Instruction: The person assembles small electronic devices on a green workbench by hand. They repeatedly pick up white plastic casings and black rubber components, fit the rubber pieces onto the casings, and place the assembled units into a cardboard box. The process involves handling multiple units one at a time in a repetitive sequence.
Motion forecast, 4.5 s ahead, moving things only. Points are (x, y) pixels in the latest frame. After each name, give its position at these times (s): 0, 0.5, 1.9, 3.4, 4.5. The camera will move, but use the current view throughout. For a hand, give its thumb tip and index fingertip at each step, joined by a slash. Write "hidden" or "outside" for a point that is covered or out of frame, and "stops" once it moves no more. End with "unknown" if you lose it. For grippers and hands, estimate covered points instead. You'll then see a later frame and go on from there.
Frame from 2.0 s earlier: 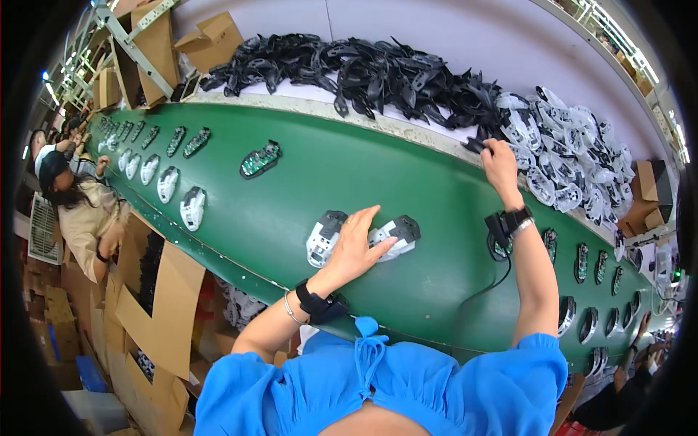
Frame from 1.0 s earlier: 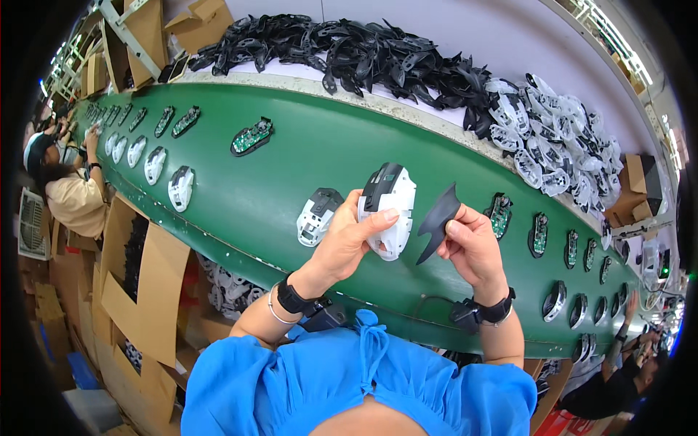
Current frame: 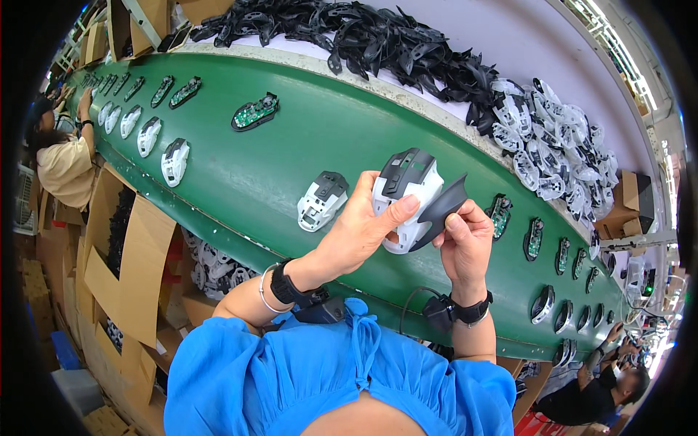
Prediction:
white mouse casing with dark grey buttons: (407, 198) (408, 196) (410, 190) (404, 234) (371, 176)
black winged rubber side piece: (441, 210) (438, 207) (441, 203) (402, 264) hidden
left hand: (413, 195)/(397, 181) (411, 189)/(399, 178) (420, 242)/(400, 163) (372, 284)/(396, 199) (351, 168)/(385, 181)
right hand: (447, 217)/(450, 218) (446, 215)/(446, 213) (447, 211)/(450, 206) (424, 266)/(429, 200) (369, 229)/(362, 189)

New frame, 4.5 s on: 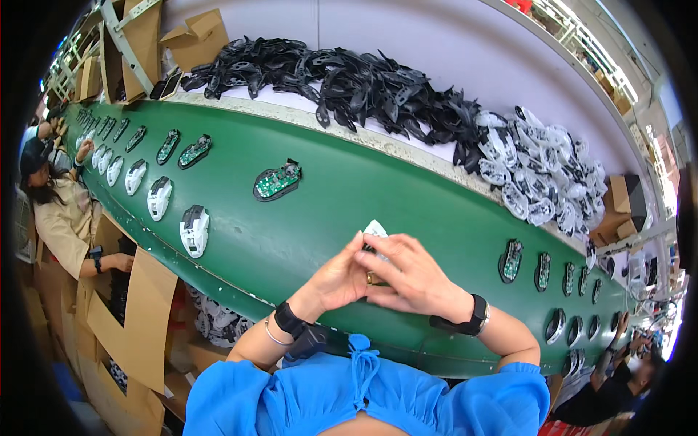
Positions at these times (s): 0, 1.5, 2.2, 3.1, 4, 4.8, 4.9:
white mouse casing with dark grey buttons: (374, 238) (385, 239) (389, 238) (378, 231) (376, 245) (358, 237) (358, 237)
black curved rubber side piece: hidden (425, 245) (412, 249) (418, 240) (412, 239) (420, 239) (420, 240)
left hand: (355, 231)/(386, 238) (362, 232)/(370, 214) (397, 281)/(366, 214) (377, 254)/(351, 207) (383, 269)/(372, 220) (359, 251)/(353, 218) (359, 252)/(352, 217)
right hand: (376, 285)/(368, 253) (417, 261)/(429, 245) (404, 269)/(425, 255) (417, 254)/(443, 261) (408, 255)/(435, 262) (382, 259)/(407, 239) (381, 258)/(405, 238)

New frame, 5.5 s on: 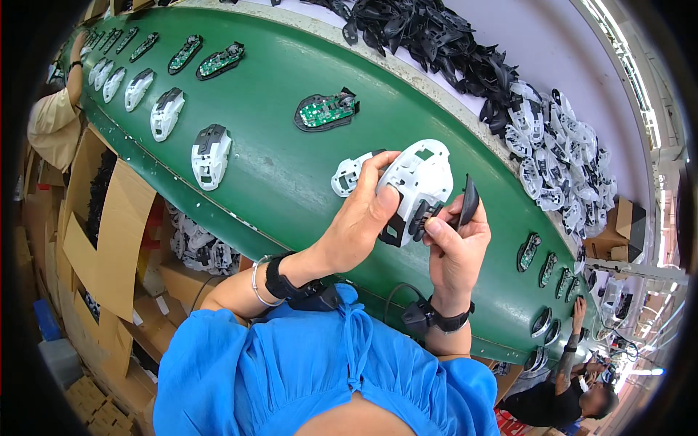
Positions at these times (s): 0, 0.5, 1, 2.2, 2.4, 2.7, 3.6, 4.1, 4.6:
white mouse casing with dark grey buttons: (416, 189) (402, 181) (392, 179) (392, 174) (390, 178) (388, 182) (346, 226) (336, 212) (345, 211)
black curved rubber side piece: (468, 202) (440, 199) (459, 204) (438, 199) (423, 200) (409, 207) (341, 263) (326, 242) (335, 226)
left hand: (388, 190)/(399, 153) (398, 208)/(385, 154) (381, 175)/(382, 155) (397, 220)/(372, 136) (401, 242)/(368, 134) (379, 231)/(371, 139) (337, 270)/(344, 181) (327, 259)/(338, 172) (321, 251)/(339, 212)
right hand: (429, 222)/(454, 207) (400, 216)/(423, 196) (468, 207)/(455, 193) (419, 214)/(442, 196) (404, 216)/(433, 206) (389, 218)/(425, 171) (362, 259)/(379, 179) (348, 246)/(364, 176) (348, 235)/(349, 196)

